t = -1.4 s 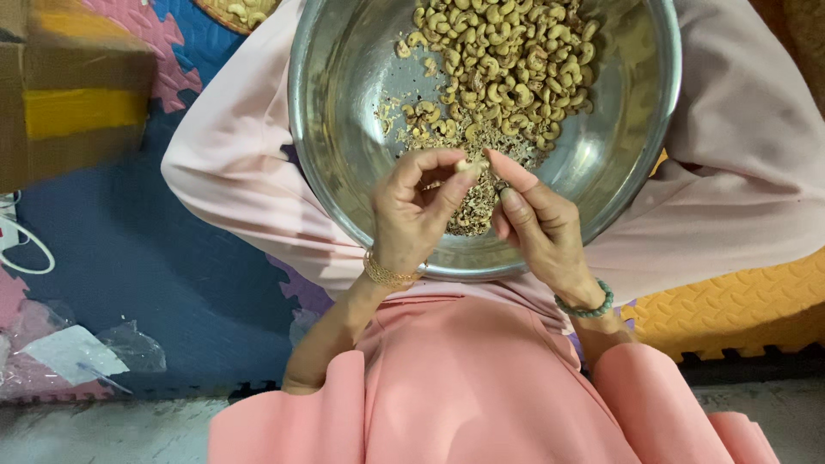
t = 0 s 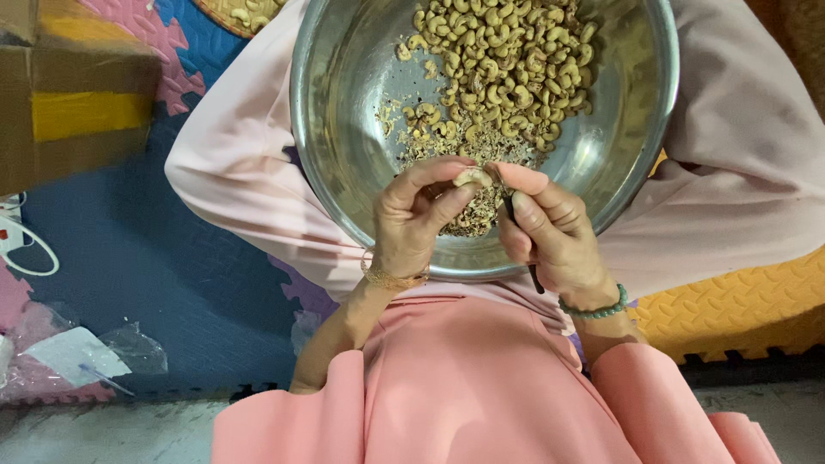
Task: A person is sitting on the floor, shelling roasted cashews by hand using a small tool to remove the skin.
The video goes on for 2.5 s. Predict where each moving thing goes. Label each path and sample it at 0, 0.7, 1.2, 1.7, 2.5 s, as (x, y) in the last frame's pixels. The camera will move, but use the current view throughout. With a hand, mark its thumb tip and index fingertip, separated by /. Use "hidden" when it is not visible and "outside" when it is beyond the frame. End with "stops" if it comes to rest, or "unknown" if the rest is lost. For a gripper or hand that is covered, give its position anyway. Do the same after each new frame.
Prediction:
small black-handled peeling knife: (516, 222) (504, 198) (496, 205) (504, 209) (497, 205)
left hand: (466, 194)/(461, 172) (448, 173)/(454, 140) (450, 173)/(456, 145) (460, 175)/(469, 155) (456, 162)/(460, 142)
right hand: (522, 200)/(505, 163) (508, 197)/(495, 155) (494, 205)/(478, 174) (500, 202)/(480, 174) (496, 203)/(478, 167)

